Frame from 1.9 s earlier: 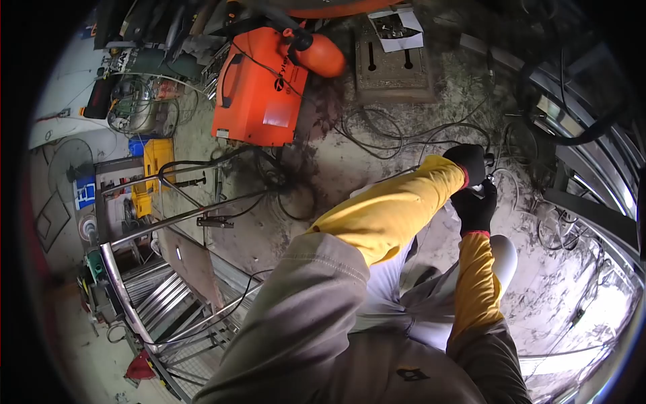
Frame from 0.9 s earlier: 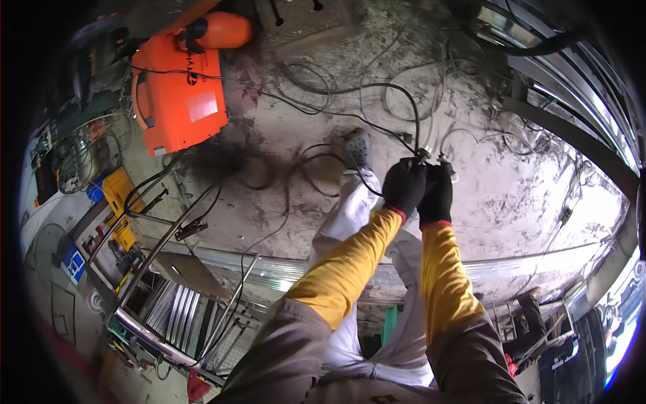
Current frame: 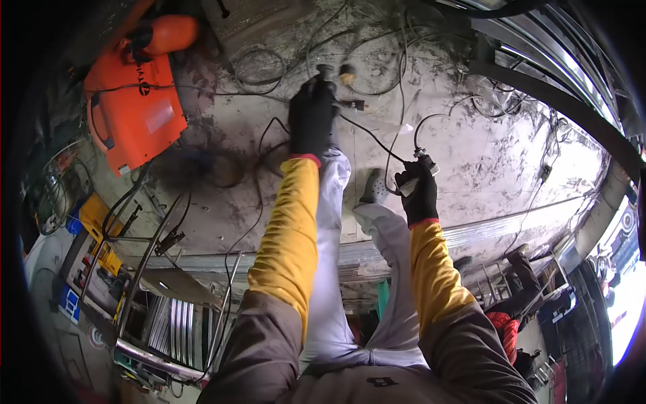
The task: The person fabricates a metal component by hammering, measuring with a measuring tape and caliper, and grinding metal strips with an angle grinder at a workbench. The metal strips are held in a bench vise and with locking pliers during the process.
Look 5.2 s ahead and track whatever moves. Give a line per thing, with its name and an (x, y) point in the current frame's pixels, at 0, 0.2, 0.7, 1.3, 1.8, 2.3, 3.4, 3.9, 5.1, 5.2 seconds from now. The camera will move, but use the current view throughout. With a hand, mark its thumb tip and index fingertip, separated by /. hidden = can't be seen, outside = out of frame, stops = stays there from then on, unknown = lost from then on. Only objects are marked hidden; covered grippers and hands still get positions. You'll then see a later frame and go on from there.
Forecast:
white extension socket block: (416, 176) (413, 171) (422, 146) (414, 144) (412, 145) (418, 137) (408, 138) (371, 110) stops
black power plug with cord: (346, 75) (400, 86) (400, 86) (400, 86) (400, 86) (400, 86) (400, 86) (400, 86) hidden hidden
left hand: (332, 84)/(335, 92) (348, 114)/(335, 120) (396, 154)/(390, 151) (395, 160)/(384, 155) (394, 161)/(385, 158) (395, 151)/(390, 146) (387, 160)/(379, 158) (314, 119)/(303, 116) (322, 383)/(321, 374) (323, 385)/(322, 376)
right hand: (417, 161)/(416, 164) (420, 149)/(419, 155) (426, 132)/(422, 135) (414, 138)/(403, 136) (412, 140)/(402, 140) (417, 133)/(406, 128) (405, 131)/(399, 131) (388, 113)/(390, 117) (294, 386)/(293, 298) (306, 309)/(323, 306)

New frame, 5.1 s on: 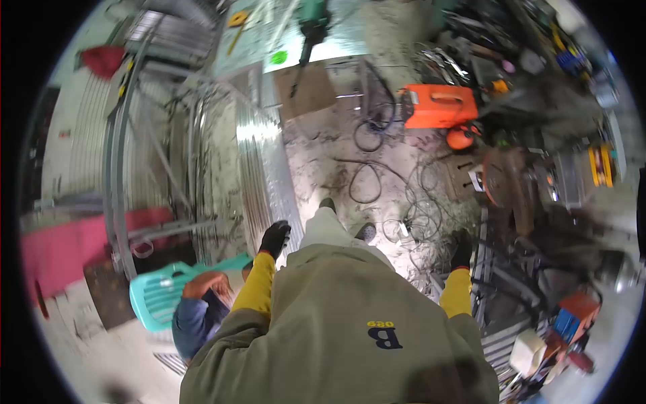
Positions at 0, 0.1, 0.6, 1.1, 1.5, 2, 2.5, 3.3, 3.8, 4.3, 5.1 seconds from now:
left hand: (287, 226)/(289, 223) (278, 227)/(280, 224) (221, 221)/(227, 221) (173, 149)/(178, 150) (153, 105)/(157, 105) (145, 58)/(151, 58) (179, 1)/(184, 3) outside outside outside outside
right hand: (464, 231)/(460, 228) (446, 227)/(442, 230) (316, 164)/(321, 156) (186, 72)/(186, 66) (200, 58)/(200, 53) (199, 56)/(202, 51) outside outside outside outside outside

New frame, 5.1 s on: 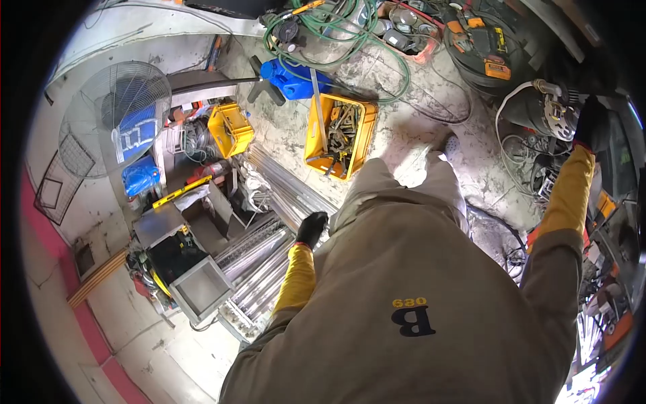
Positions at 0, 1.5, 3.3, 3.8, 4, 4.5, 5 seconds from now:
left hand: (324, 216)/(327, 217) (312, 210)/(314, 208) unknown
right hand: (589, 101)/(590, 98) (605, 123)/(610, 121) unknown

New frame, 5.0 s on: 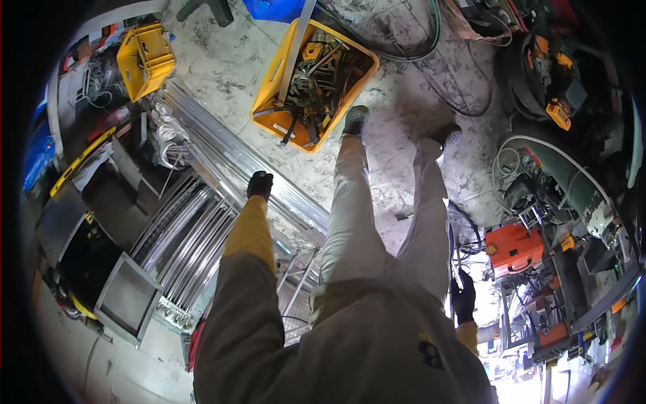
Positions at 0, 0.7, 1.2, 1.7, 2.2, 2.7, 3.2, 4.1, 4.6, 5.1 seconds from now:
orange and black cordless drill: (560, 86) (560, 86) (560, 86) (560, 86) (560, 86) (560, 86) (560, 86) (560, 86) (561, 74) (549, 74)
left hand: (271, 173)/(270, 175) (310, 155)/(306, 150) (319, 136)/(311, 130) (326, 119)/(322, 120) (344, 126)/(343, 126) (500, 70)/(482, 58) (573, 94)/(573, 87) (547, 62)/(538, 57) (564, 59)/(552, 50) (530, 35)/(521, 32)
right hand: (457, 280)/(464, 270) (457, 275)/(459, 270) (463, 265)/(466, 259) (461, 274)/(464, 269) (484, 266)/(485, 258) (584, 189)/(577, 181) (582, 134)/(576, 135) (562, 135)/(564, 134) (577, 109)/(585, 111) (552, 81)/(558, 81)

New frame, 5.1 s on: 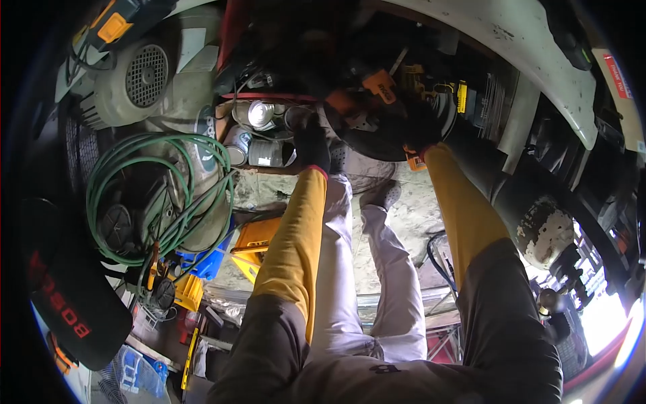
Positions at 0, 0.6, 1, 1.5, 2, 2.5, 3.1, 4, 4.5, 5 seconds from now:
orange and black cordless drill: (388, 96) (398, 106) (398, 106) (398, 106) (398, 106) (395, 103) (431, 171) (427, 190) (422, 123) (392, 94)
orange and black bar clamp: hidden hidden hidden hidden hidden hidden hidden hidden (377, 127) (299, 218)
orange cordless angle grinder: (346, 106) (346, 106) (346, 106) (346, 106) (346, 106) (346, 106) (358, 101) (364, 114) (357, 111) (350, 108)
left hand: (319, 119)/(315, 116) (329, 126)/(323, 121) (375, 122)/(375, 103) (347, 126)/(349, 122) (330, 172)/(333, 174) (340, 166)/(339, 167) (353, 114)/(352, 103) (361, 122)/(361, 105) (358, 80)/(357, 69) (265, 165)/(274, 157)
right hand: (392, 116)/(401, 95) (407, 162)/(423, 140) (417, 226)/(412, 198) (503, 119)/(517, 101) (484, 71)/(489, 55) (414, 148)/(421, 127) (426, 192)/(436, 182) (421, 210)/(431, 202) (416, 148)/(432, 131) (399, 119)/(408, 101)

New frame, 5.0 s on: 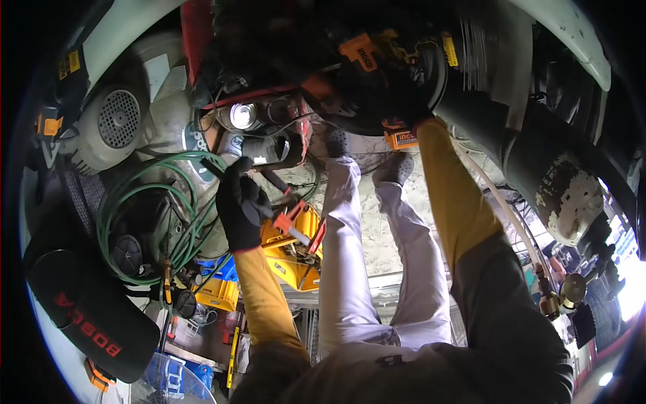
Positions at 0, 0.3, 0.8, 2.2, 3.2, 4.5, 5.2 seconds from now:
orange and black cordless drill: (368, 63) (367, 53) (404, 92) stops
orange and black bar clamp: (283, 217) (286, 240) (420, 346) (513, 351) (494, 356) (481, 384) (483, 385)
left hand: (237, 172)/(247, 161) (233, 215)/(243, 200) (378, 333)/(397, 319) (507, 357)/(508, 351) (483, 362)/(481, 361) (472, 387)/(475, 384) (474, 388)/(476, 382)
right hand: (381, 89)/(386, 66) (377, 90)/(386, 66) (460, 354)/(447, 341) (465, 372)/(460, 373) (467, 359)/(474, 361) (471, 389)/(472, 383) (472, 391)/(478, 383)

